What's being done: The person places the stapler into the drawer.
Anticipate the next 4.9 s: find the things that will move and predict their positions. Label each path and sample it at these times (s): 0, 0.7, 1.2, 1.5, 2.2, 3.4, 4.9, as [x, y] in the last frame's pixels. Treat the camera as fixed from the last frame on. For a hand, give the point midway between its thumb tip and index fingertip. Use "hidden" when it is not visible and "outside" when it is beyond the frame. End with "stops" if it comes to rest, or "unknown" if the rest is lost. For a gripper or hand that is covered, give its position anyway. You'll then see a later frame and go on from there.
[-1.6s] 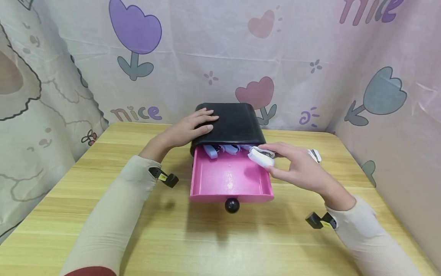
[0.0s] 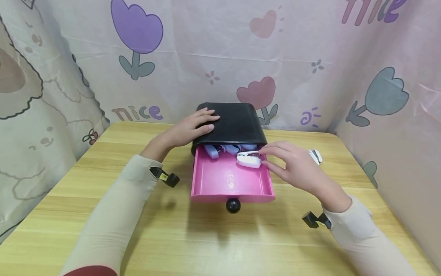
right hand: [258, 162] [283, 155] [295, 153] [300, 154] [308, 159] [309, 157] [302, 152]

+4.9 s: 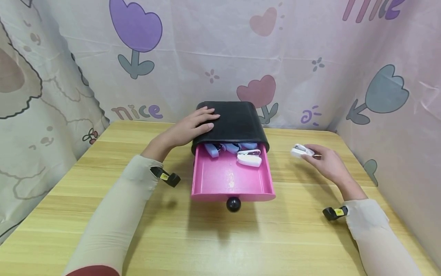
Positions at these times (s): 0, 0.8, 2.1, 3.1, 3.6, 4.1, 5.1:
small white stapler: [302, 152] [295, 147] [275, 154] [239, 158] [232, 162] [231, 166] [231, 167]
right hand: [302, 150] [294, 148] [275, 156] [236, 159] [227, 164] [230, 168] [272, 149]

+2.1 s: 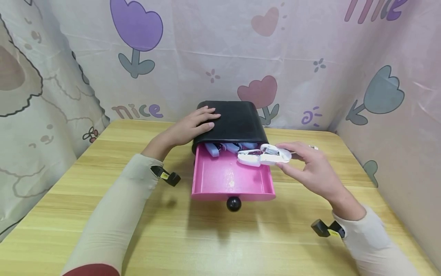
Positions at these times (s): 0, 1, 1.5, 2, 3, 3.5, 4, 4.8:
small white stapler: [275, 155] [239, 158] [231, 162] [230, 166] stops
right hand: [274, 157] [235, 160] [226, 165] [229, 169] [272, 150] [285, 144] [298, 143] [310, 148]

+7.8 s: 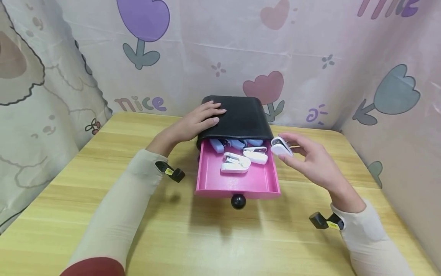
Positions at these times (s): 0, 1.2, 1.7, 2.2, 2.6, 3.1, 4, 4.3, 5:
small white stapler: [282, 147] [252, 178] [247, 181] [247, 182] [248, 183] [248, 183] [248, 183] [248, 183] [249, 171]
right hand: [275, 147] [248, 182] [247, 181] [252, 192] [251, 218] [243, 228] [235, 209] [233, 204] [234, 190]

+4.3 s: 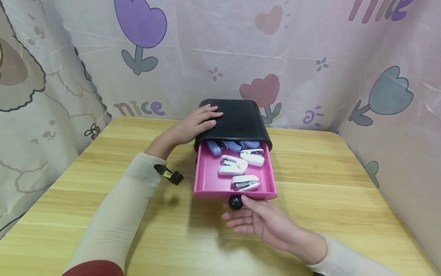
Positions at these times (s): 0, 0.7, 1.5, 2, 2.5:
small white stapler: [233, 166] [233, 157] [231, 146] [230, 144] hidden
small white stapler: [245, 182] [246, 171] [244, 154] [242, 147] hidden
pink drawer with black knob: [235, 172] [235, 165] [235, 156] [233, 153] [232, 148]
right hand: [230, 204] [231, 190] [231, 169] [229, 161] [228, 152]

